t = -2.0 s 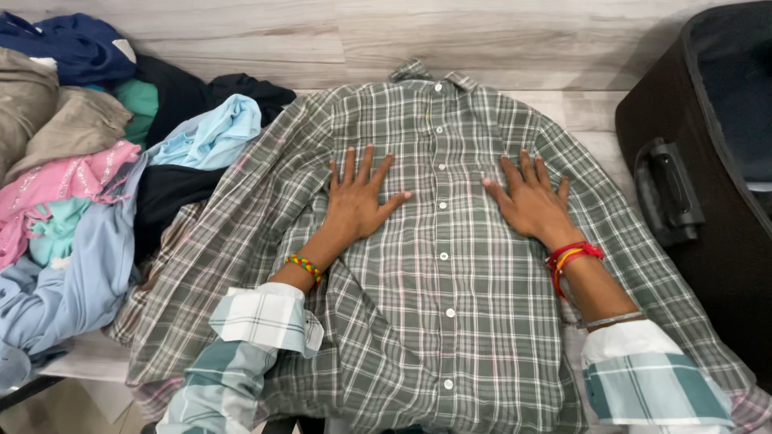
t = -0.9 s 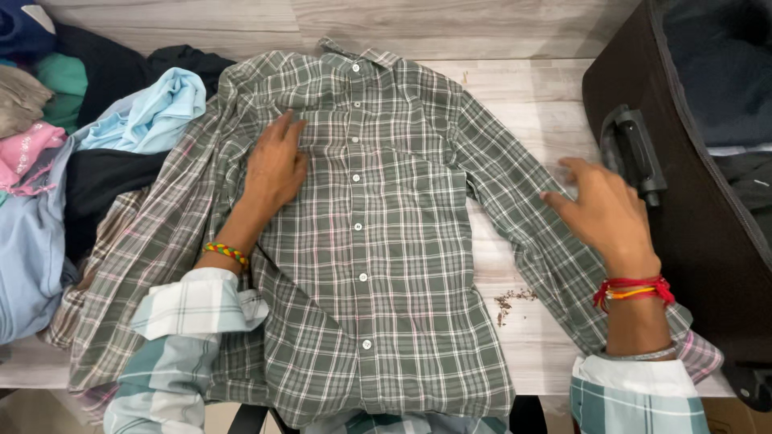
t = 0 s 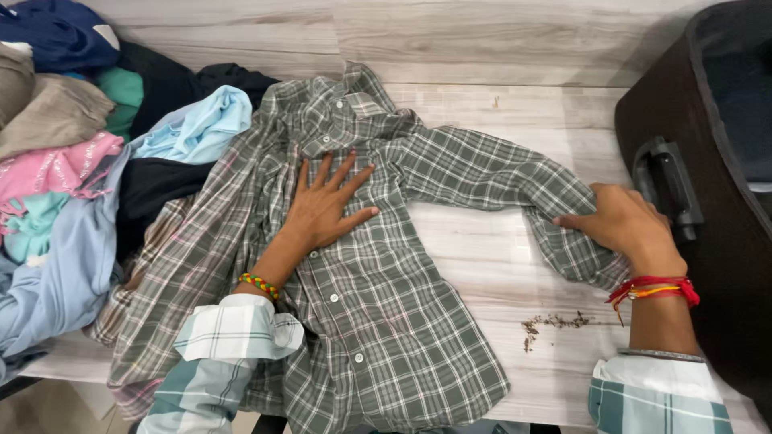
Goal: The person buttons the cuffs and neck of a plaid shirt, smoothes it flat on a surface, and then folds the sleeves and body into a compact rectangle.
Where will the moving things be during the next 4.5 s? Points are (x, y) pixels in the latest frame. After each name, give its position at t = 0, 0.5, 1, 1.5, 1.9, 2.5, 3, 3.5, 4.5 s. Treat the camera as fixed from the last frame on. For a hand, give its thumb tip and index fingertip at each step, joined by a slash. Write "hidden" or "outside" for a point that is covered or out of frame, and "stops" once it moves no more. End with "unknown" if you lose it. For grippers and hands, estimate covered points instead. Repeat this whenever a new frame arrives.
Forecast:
left hand: (374, 214)/(369, 167) (458, 219)/(447, 138) (445, 159)/(429, 195) (444, 156)/(449, 162) (457, 165)/(457, 144) (449, 168)/(437, 146) (463, 180)/(459, 165) (459, 174)/(450, 159) (455, 179)/(451, 170)
right hand: (555, 222)/(594, 198) (591, 142)/(575, 107) (476, 161)/(477, 152) (528, 158)/(544, 157) (465, 177)/(474, 165) (528, 153)/(528, 153) (471, 174)/(500, 146) (473, 176)/(480, 159) (469, 176)/(471, 164)

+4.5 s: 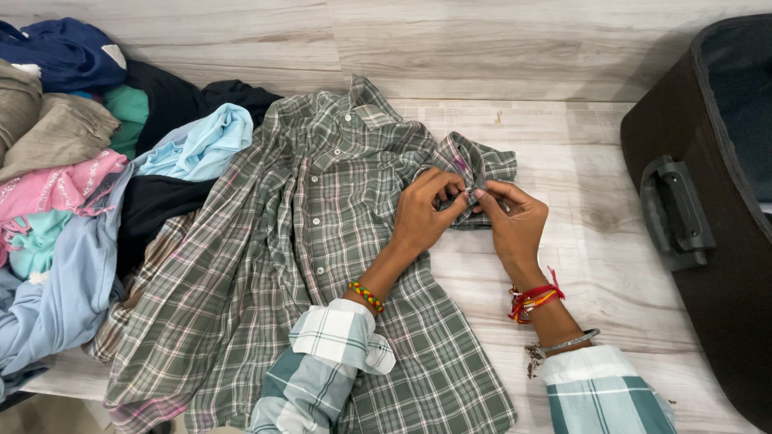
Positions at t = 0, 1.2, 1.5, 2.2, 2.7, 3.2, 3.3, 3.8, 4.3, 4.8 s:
right hand: (478, 193)/(481, 182) (475, 194)/(474, 178) (470, 199)/(470, 179) (477, 193)/(476, 183) (475, 193)/(475, 185) (471, 198)/(475, 186) (471, 198)/(475, 186) (471, 198)/(473, 193) (467, 201)/(473, 196) (465, 200)/(474, 199)

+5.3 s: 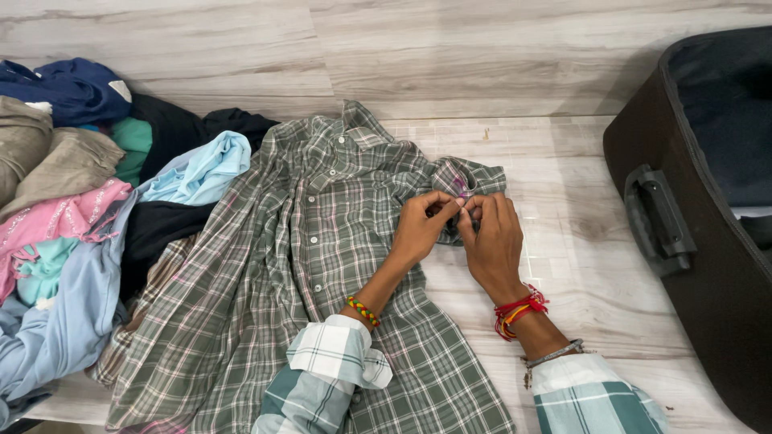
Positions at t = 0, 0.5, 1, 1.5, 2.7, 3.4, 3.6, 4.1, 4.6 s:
green plaid shirt: (322, 283) (323, 283) (325, 285) (324, 283) (323, 284) (323, 288) (324, 289) (344, 289) (396, 289)
left hand: (459, 202)/(459, 210) (454, 200)/(459, 212) (468, 211)/(462, 210) (466, 208)/(466, 200) (465, 212)/(462, 193) (468, 219)/(469, 197) (424, 179)/(419, 163) (465, 240)/(451, 196) (416, 185)/(407, 159)
right hand: (461, 214)/(471, 211) (462, 212)/(465, 212) (478, 204)/(469, 215) (466, 206)/(473, 207) (478, 206)/(474, 207) (469, 208)/(468, 210) (606, 170)/(636, 158) (523, 174)/(576, 129) (471, 207)/(478, 183)

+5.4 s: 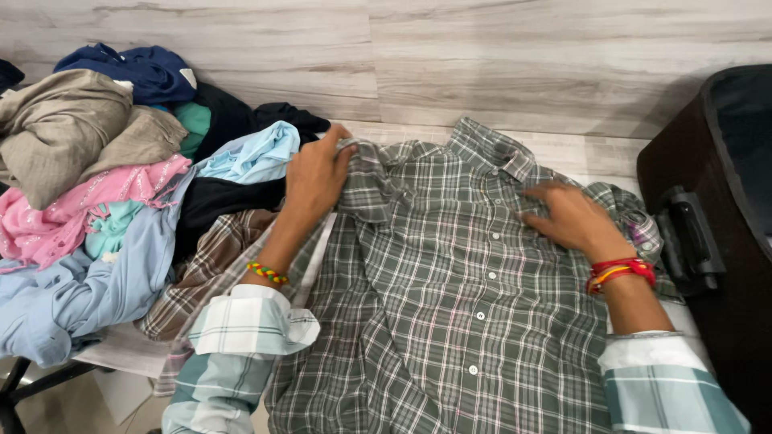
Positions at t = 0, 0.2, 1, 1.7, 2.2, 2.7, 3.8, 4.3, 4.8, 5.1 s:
green plaid shirt: (473, 289) (481, 287) (480, 290) (484, 284) (498, 280) (499, 284) stops
left hand: (352, 148)/(342, 141) (468, 161)/(465, 142) (374, 261)/(378, 227) (438, 140)/(433, 102) (503, 221)/(493, 167) (496, 215)/(497, 193) (487, 203)/(493, 193) (481, 203)/(495, 188) (484, 197)/(485, 183) (490, 201)/(497, 194)
right hand: (517, 219)/(521, 186) (463, 196)/(477, 135) (557, 191)/(554, 185) (547, 180)/(558, 167) (507, 201)/(534, 166) (530, 196)/(553, 186) (532, 186)/(530, 182) (512, 197)/(519, 187) (490, 211)/(492, 204) (512, 196)/(514, 190)

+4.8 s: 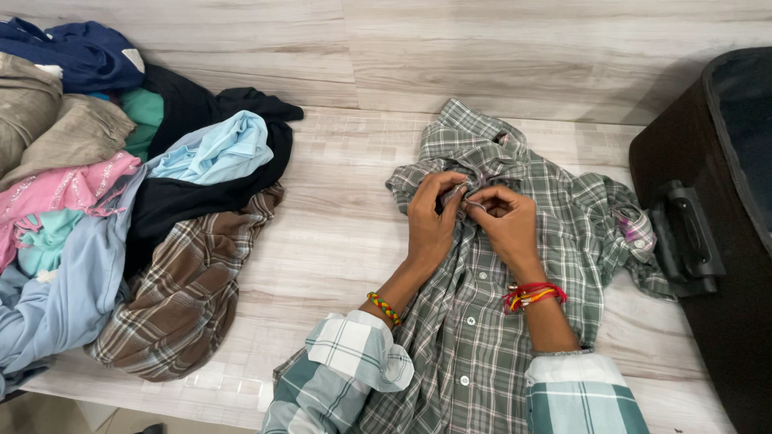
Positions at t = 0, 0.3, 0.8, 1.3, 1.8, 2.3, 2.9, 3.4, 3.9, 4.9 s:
left hand: (461, 193)/(462, 178) (468, 197)/(475, 190) (467, 196)/(469, 183) (476, 196)/(473, 187) (472, 191)/(473, 183) (470, 191)/(472, 181) (468, 189)/(469, 180) (466, 190)/(472, 166) (466, 190)/(470, 178) (467, 191)/(464, 183)
right hand: (469, 207)/(471, 199) (492, 190)/(493, 183) (483, 192)/(488, 185) (484, 192)/(484, 185) (486, 190)/(488, 184) (482, 190)/(483, 184) (473, 196)/(476, 183) (477, 191)/(482, 181) (479, 192)/(481, 180) (491, 184)/(487, 181)

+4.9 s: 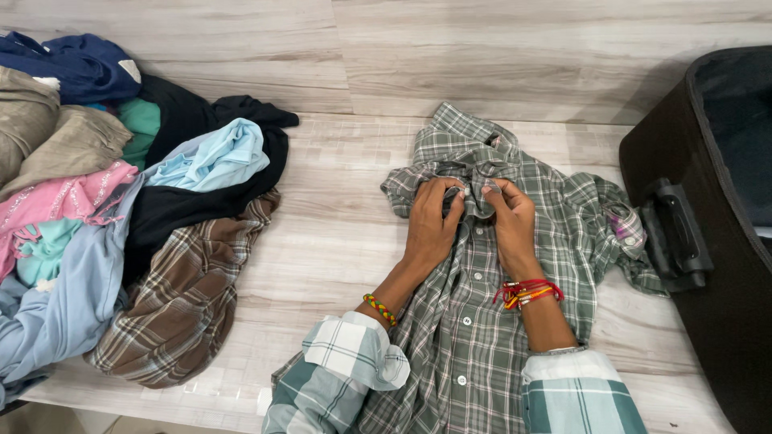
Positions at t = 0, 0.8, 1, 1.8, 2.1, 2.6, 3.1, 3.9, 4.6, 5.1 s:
right hand: (486, 189)/(481, 186) (477, 193)/(478, 187) (478, 192)/(482, 186) (474, 197)/(474, 189) (475, 197)/(475, 187) (473, 200)/(470, 188) (470, 202)/(466, 188) stops

